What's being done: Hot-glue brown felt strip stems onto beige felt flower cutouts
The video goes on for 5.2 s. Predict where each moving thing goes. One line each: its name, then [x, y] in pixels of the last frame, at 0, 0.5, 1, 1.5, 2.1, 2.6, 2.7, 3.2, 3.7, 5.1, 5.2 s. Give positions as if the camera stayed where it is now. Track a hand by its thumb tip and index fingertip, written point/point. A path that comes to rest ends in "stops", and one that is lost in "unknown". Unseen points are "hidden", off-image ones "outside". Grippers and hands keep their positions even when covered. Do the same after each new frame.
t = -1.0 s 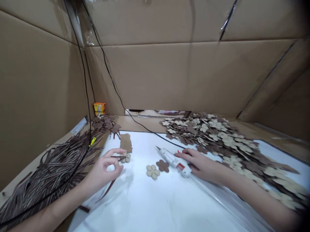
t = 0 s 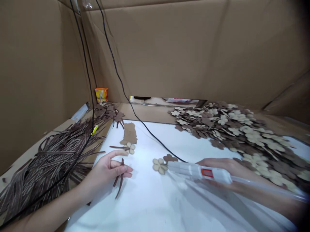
white hot glue gun: [202, 173] [206, 172] [208, 171] [206, 170] [204, 170] [202, 171] [200, 168] [198, 161] [207, 152] [190, 156] [190, 156]
brown felt strip: [121, 173] [121, 170] [121, 172] [123, 178] [138, 183] [145, 181] [145, 181] [144, 181] [139, 189] [128, 193] [128, 192]
left hand: [130, 166]/[126, 157] [128, 162]/[125, 168] [130, 164]/[127, 169] [132, 171]/[130, 175] [147, 190]/[146, 196] [153, 187]/[154, 196] [153, 187]/[154, 195] [153, 187]/[154, 194] [154, 188]/[151, 193] [142, 186]/[128, 199] [140, 186]/[127, 200]
right hand: [198, 175]/[195, 175] [200, 177]/[203, 181] [207, 178]/[208, 179] [203, 175]/[206, 179] [201, 176]/[205, 180] [201, 177]/[205, 182] [201, 176]/[201, 180] [204, 173]/[207, 178] [211, 163]/[210, 167] [132, 177]/[136, 180] [133, 173]/[137, 178]

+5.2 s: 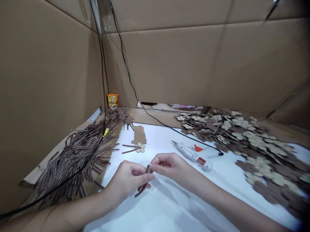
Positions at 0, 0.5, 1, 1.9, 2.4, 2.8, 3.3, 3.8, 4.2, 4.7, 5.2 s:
brown felt strip: [145, 180] [156, 173] [152, 173] [155, 182] [150, 178] [149, 180] [150, 180] [143, 171] [143, 173] [145, 176] [145, 176]
left hand: [156, 174]/[144, 186] [156, 174]/[154, 182] [159, 178]/[152, 190] [156, 173]/[161, 185] [156, 176]/[152, 184] [157, 179]/[151, 185] [159, 180]/[152, 182] [149, 165]/[148, 170] [149, 165]/[148, 174] [152, 169]/[150, 172] [153, 169]/[151, 176]
right hand: [149, 164]/[151, 170] [153, 166]/[153, 172] [151, 168]/[147, 168] [152, 163]/[149, 161] [151, 167]/[147, 162] [151, 170]/[148, 170] [148, 165]/[148, 167] [144, 159]/[145, 165] stops

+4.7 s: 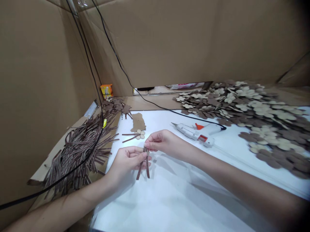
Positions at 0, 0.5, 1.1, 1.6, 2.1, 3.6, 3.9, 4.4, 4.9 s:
brown felt strip: [145, 160] [145, 161] [144, 161] [144, 160] [143, 160] [141, 154] [140, 155] [139, 151] [149, 140]
left hand: [150, 153]/[150, 156] [151, 152]/[151, 159] [152, 153]/[150, 156] [149, 152]/[150, 155] [150, 152]/[150, 157] [140, 144]/[145, 152] [141, 145]/[145, 154] [145, 147]/[144, 151] [156, 139]/[150, 148]
right hand: [144, 145]/[146, 150] [144, 146]/[146, 150] [143, 144]/[144, 149] [144, 145]/[143, 149] [144, 148]/[144, 150] [141, 143]/[143, 150] [140, 143]/[144, 150] [141, 142]/[142, 147] [156, 136]/[154, 145]

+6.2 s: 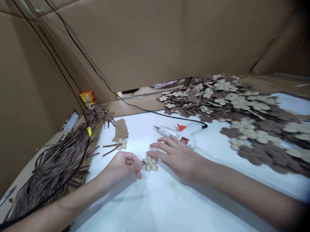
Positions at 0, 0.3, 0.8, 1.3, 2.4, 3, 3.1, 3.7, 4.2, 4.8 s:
beige felt flower cutout: [151, 163] [151, 163] [150, 171] stops
brown felt strip: [138, 164] [136, 167] [141, 171] [143, 170] stops
left hand: [148, 163]/[141, 170] [146, 165]/[139, 171] [150, 170]/[144, 176] [150, 168]/[145, 177] [146, 171]/[143, 179] [148, 171]/[144, 178] [148, 171]/[144, 178] [147, 171]/[144, 179] [145, 167]/[142, 180] [145, 169]/[137, 182]
right hand: [162, 160]/[148, 155] [156, 173]/[156, 163] [157, 173]/[150, 166] [152, 167]/[153, 171] [150, 165]/[154, 172] [152, 164]/[154, 170] [153, 164]/[155, 171] [153, 166]/[155, 171] stops

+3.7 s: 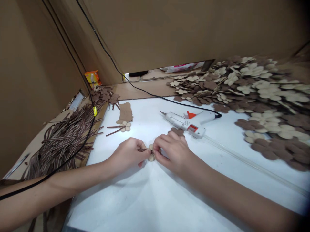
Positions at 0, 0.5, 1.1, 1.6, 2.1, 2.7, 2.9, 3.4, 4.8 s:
left hand: [149, 152]/[146, 159] [147, 149]/[144, 159] [147, 150]/[139, 161] [146, 150]/[141, 161] [145, 151]/[141, 160] [143, 145]/[140, 150] [145, 158]/[153, 155] [143, 156]/[154, 154] [141, 159]/[153, 154]
right hand: [156, 149]/[157, 153] [157, 150]/[157, 153] [158, 150]/[158, 152] [161, 152]/[158, 153] [155, 149]/[156, 149] [154, 149]/[154, 150] [156, 150]/[153, 149] [166, 151]/[155, 154] [165, 152]/[155, 152]

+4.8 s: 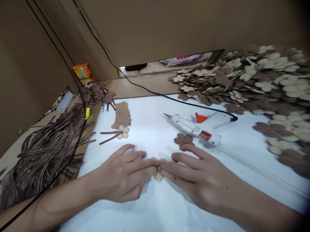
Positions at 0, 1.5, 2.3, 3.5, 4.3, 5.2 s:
left hand: [142, 178]/[157, 171] [142, 179]/[157, 170] [142, 181]/[158, 170] [142, 179]/[158, 169] [142, 179]/[158, 169] [137, 169]/[157, 169]

